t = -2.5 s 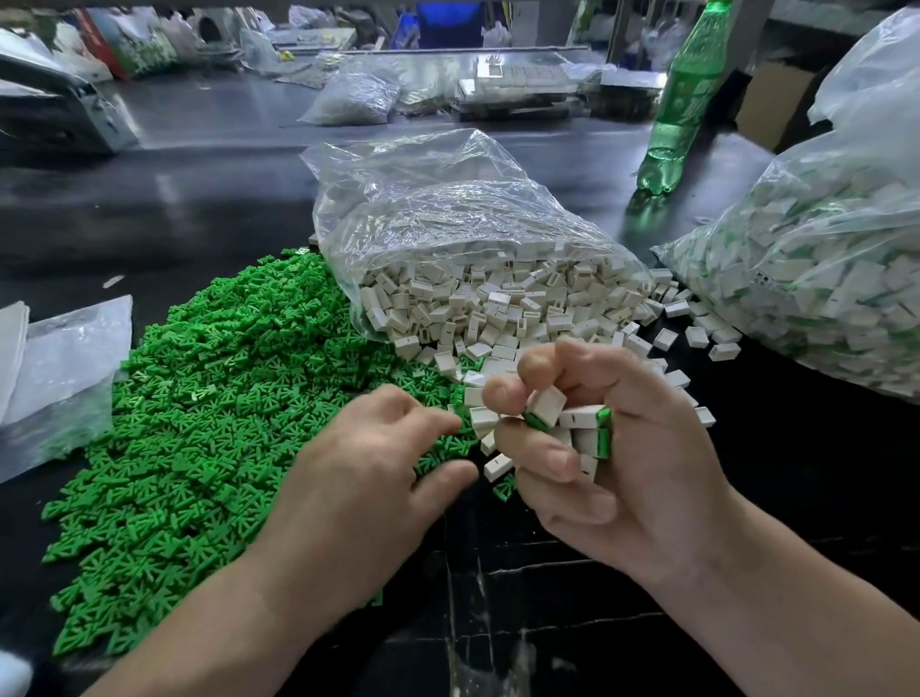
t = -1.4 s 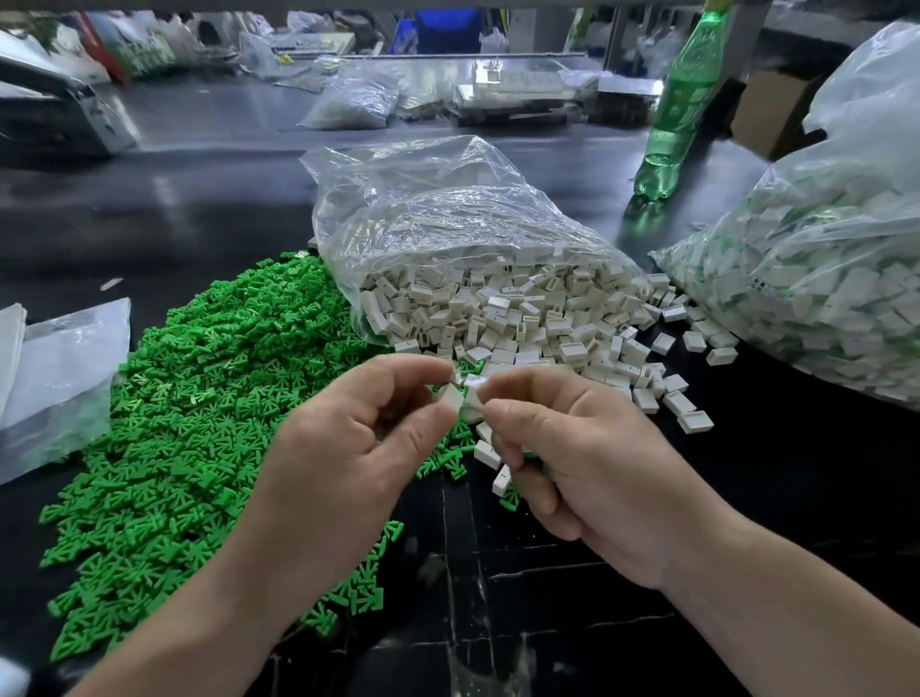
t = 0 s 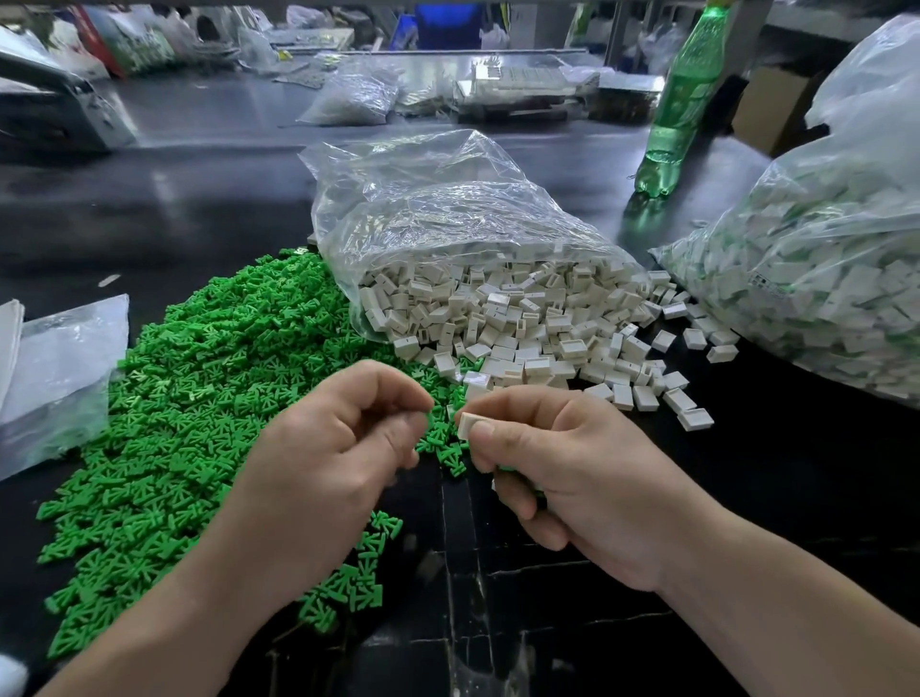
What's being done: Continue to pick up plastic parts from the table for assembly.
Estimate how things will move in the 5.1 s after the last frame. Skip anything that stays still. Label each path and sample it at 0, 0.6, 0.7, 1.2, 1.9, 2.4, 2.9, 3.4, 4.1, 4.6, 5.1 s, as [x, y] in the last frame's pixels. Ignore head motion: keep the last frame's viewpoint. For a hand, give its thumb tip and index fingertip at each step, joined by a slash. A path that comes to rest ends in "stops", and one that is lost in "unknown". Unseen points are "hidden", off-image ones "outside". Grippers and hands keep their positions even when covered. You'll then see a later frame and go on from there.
handful of assembled white-and-green parts: hidden [517, 470] [517, 471] [520, 486] [520, 483] [534, 465] [599, 403] [569, 441] [551, 465] [566, 441] [526, 476]
white plastic housing: [470, 425] [466, 426] [468, 428] [464, 443] [470, 425] [475, 412] [576, 380] hidden hidden hidden hidden
green plastic clip: hidden [455, 423] [457, 427] [453, 443] [461, 424] [467, 411] [567, 394] hidden hidden hidden hidden
white plastic housing: hidden hidden hidden hidden hidden hidden hidden hidden [487, 435] [509, 389] [464, 419]
left hand: [426, 424]/[435, 421] [459, 420]/[464, 395] [458, 415]/[484, 390] [460, 427]/[488, 419] [474, 425]/[488, 408] [456, 413]/[480, 399] [502, 486]/[531, 426] [472, 422]/[476, 404] [473, 421]/[480, 413] [441, 498]/[429, 494] [409, 430]/[433, 433]
right hand: [462, 427]/[449, 430] [466, 428]/[464, 448] [469, 431]/[468, 457] [461, 451]/[453, 468] [463, 431]/[427, 443] [473, 413]/[479, 457] [564, 340]/[558, 351] [518, 408]/[510, 385] [477, 418]/[488, 449] [510, 382]/[528, 407] [465, 410]/[473, 431]

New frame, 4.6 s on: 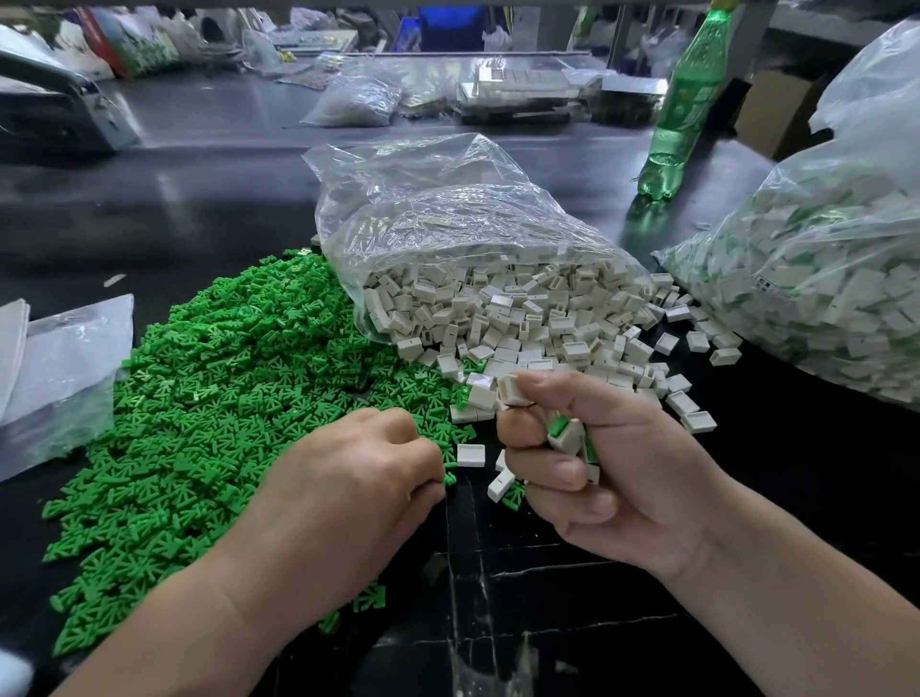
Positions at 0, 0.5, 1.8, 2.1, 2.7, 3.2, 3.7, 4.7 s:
handful of assembled white-and-green parts: [571, 443] [530, 478] [532, 477] [533, 479] [531, 494] [543, 477] [540, 477] [574, 431]
white plastic housing: [513, 391] [469, 421] [476, 415] [473, 415] [477, 414] [481, 412] [488, 421] hidden
green plastic clip: hidden [445, 430] [463, 416] [460, 415] [466, 412] [471, 409] [471, 418] hidden
left hand: [444, 499]/[433, 495] [415, 431]/[438, 434] [457, 411]/[503, 395] [464, 401]/[505, 392] [483, 437]/[491, 413] [481, 419]/[498, 392] [476, 432]/[475, 410] [478, 471]/[464, 464]
right hand: [515, 383]/[532, 409] [469, 411]/[478, 432] [475, 406]/[466, 431] [480, 410]/[461, 437] [466, 420]/[464, 445] [483, 405]/[479, 440] [486, 420]/[494, 454] [529, 367]/[543, 381]

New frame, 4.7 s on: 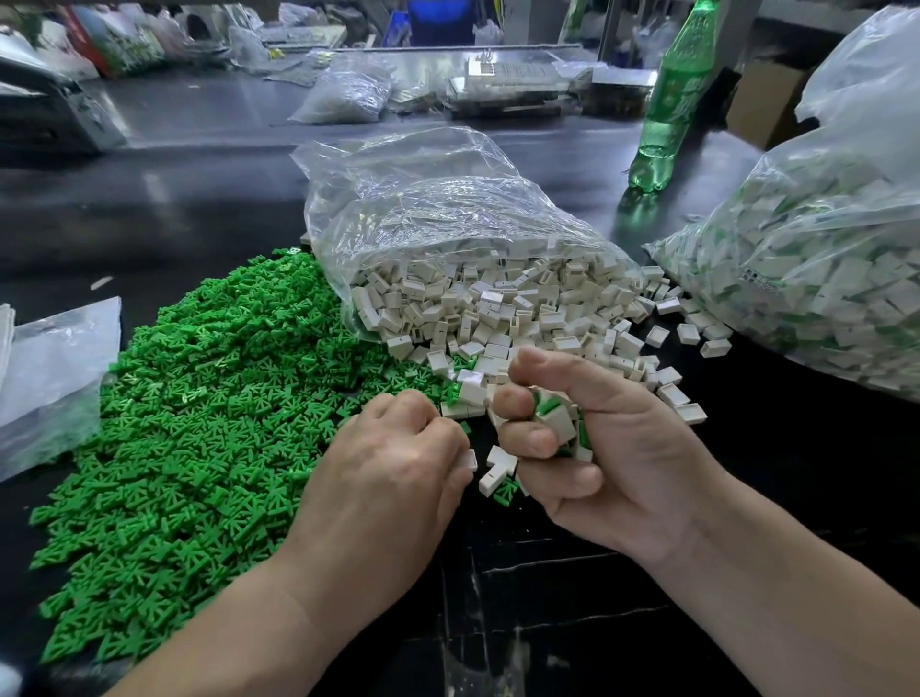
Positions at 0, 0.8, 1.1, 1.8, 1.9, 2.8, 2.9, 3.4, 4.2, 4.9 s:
handful of assembled white-and-green parts: [561, 425] [545, 479] [560, 443] [529, 466] [526, 466] [520, 473] [522, 474] [528, 484] [518, 491] [526, 472]
white plastic housing: [469, 460] [480, 449] [498, 404] [461, 415] [460, 408] [459, 416] [460, 417] [459, 424] [446, 431] [459, 407]
green plastic clip: hidden hidden hidden [418, 406] [432, 412] [447, 415] [448, 417] [440, 422] [430, 426] [444, 406]
left hand: [468, 467]/[455, 461] [480, 443]/[464, 410] [434, 462]/[421, 440] [400, 399]/[421, 413] [411, 406]/[435, 414] [441, 425]/[453, 409] [433, 424]/[450, 415] [438, 393]/[489, 401] [436, 377]/[477, 409] [447, 394]/[487, 379]
right hand: [514, 363]/[529, 377] [462, 435]/[493, 464] [498, 407]/[487, 399] [458, 421]/[460, 422] [459, 410]/[464, 426] [459, 415]/[466, 438] [462, 416]/[470, 442] [463, 422]/[436, 436] [449, 429]/[439, 454] [462, 395]/[441, 431]

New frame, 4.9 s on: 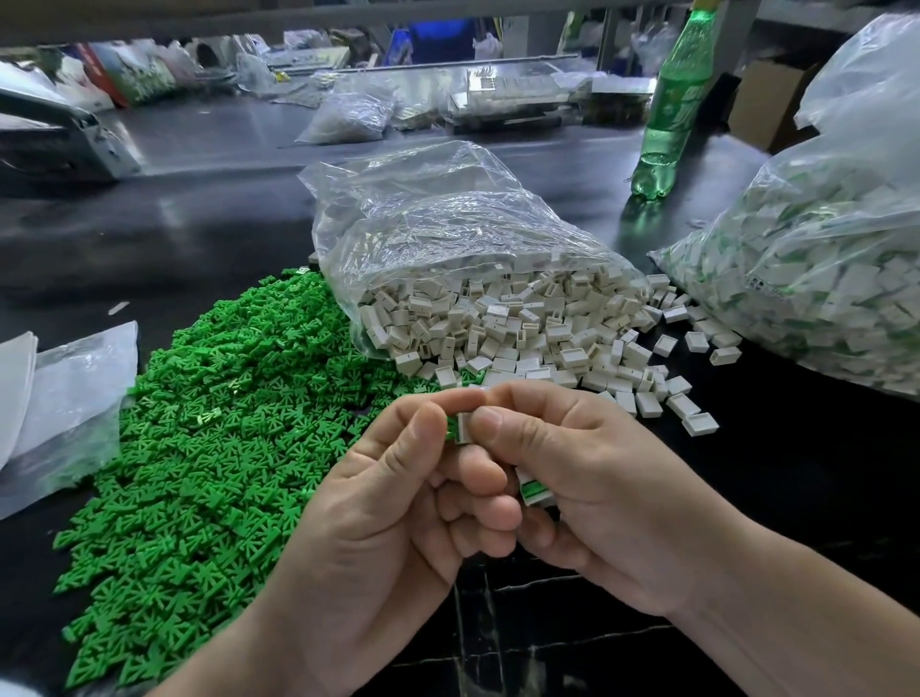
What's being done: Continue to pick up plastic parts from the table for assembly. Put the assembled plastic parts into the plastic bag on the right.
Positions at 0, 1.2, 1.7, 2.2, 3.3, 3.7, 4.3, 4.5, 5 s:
handful of assembled white-and-green parts: [535, 490] [444, 623] [444, 611] [503, 523] [768, 271] hidden hidden hidden hidden
white plastic housing: [466, 427] hidden hidden hidden [738, 183] hidden hidden hidden hidden
green plastic clip: [451, 427] hidden hidden [436, 454] [721, 174] hidden hidden hidden hidden
left hand: [454, 416]/[493, 398] [366, 389]/[488, 480] [366, 379]/[480, 479] [423, 421]/[459, 414] [483, 469]/[484, 456] [500, 478]/[499, 477] [442, 451]/[420, 421] [456, 484]/[412, 415] [495, 506]/[472, 470]
right hand: [469, 415]/[449, 450] [380, 527]/[396, 590] [378, 517]/[392, 578] [433, 456]/[432, 489] [704, 224]/[705, 232] unknown

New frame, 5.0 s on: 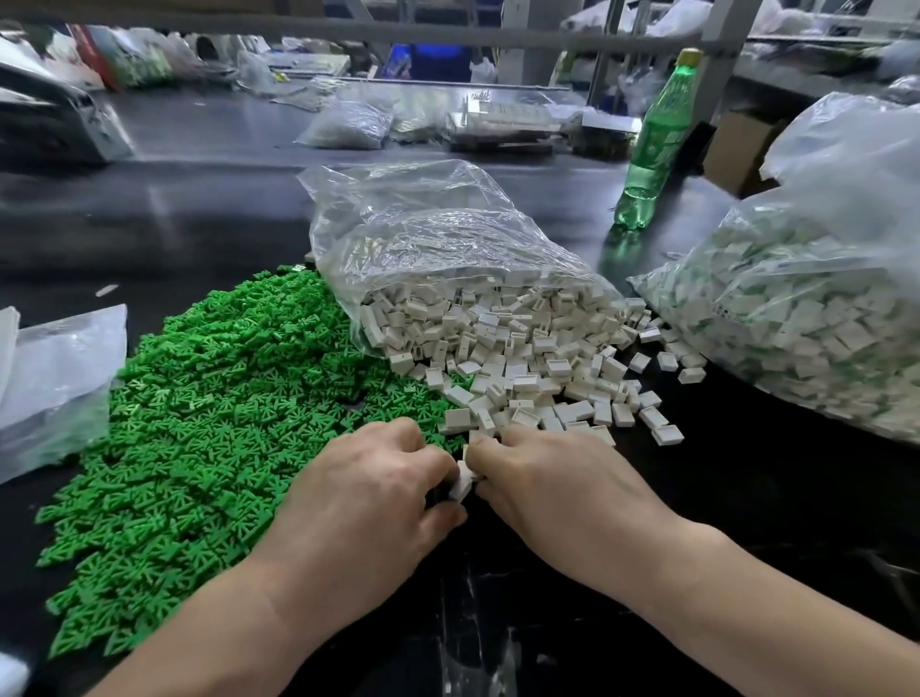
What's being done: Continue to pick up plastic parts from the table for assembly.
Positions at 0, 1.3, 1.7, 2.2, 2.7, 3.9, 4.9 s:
white plastic housing: hidden [541, 410] [535, 398] [539, 389] [489, 420] stops
green plastic clip: hidden hidden hidden hidden [459, 406] [459, 413] [467, 423]
left hand: [482, 499]/[461, 466] [486, 503]/[495, 459] [495, 516]/[485, 489] [492, 477]/[483, 477] [436, 395]/[461, 405] [444, 396]/[459, 413] [453, 421]/[463, 431]
right hand: [485, 475]/[481, 471] [517, 384]/[508, 380] [526, 400]/[512, 376] [543, 361]/[517, 384] [482, 426]/[484, 426] [469, 435]/[460, 440] [475, 423]/[453, 438]

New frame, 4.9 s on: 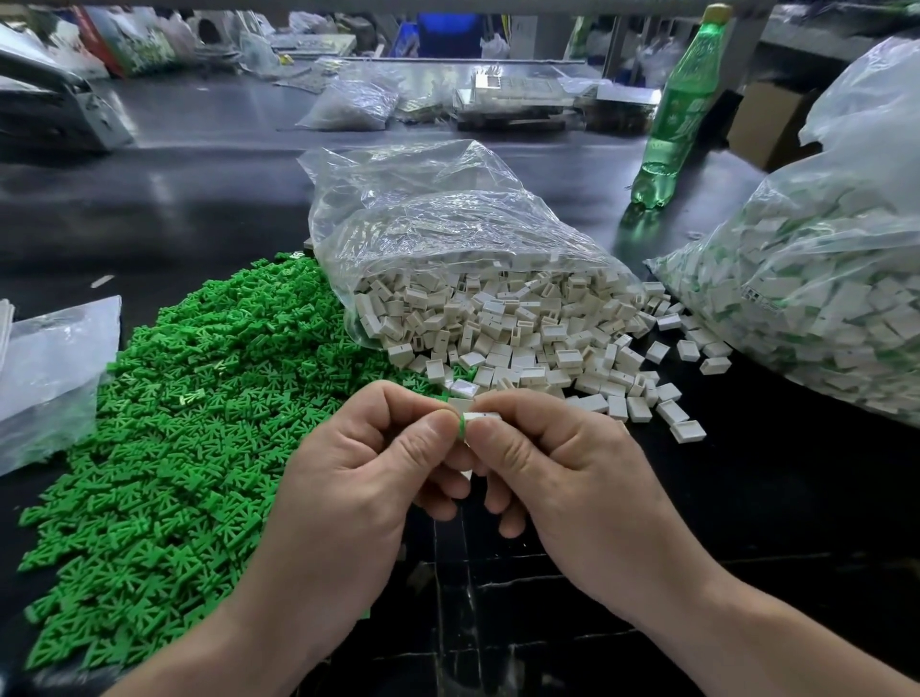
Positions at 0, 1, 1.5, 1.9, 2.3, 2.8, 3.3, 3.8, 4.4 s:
white plastic housing: [480, 421] [463, 418] [468, 427] [472, 435] [476, 444] [552, 442] [540, 478] [519, 508] [553, 478]
green plastic clip: [461, 425] hidden hidden hidden [466, 447] [538, 443] hidden hidden hidden
white plastic housing: hidden hidden hidden hidden hidden [428, 472] [442, 468] [460, 441] [505, 437]
left hand: [447, 421]/[459, 432] [454, 430]/[457, 450] [401, 389]/[490, 490] unknown
right hand: [472, 424]/[448, 440] [461, 422]/[446, 457] [389, 515]/[375, 546] [390, 491]/[396, 544] [468, 436]/[469, 481] [535, 393]/[525, 391] [483, 426]/[482, 440] [463, 438]/[442, 469] [492, 405]/[492, 425]

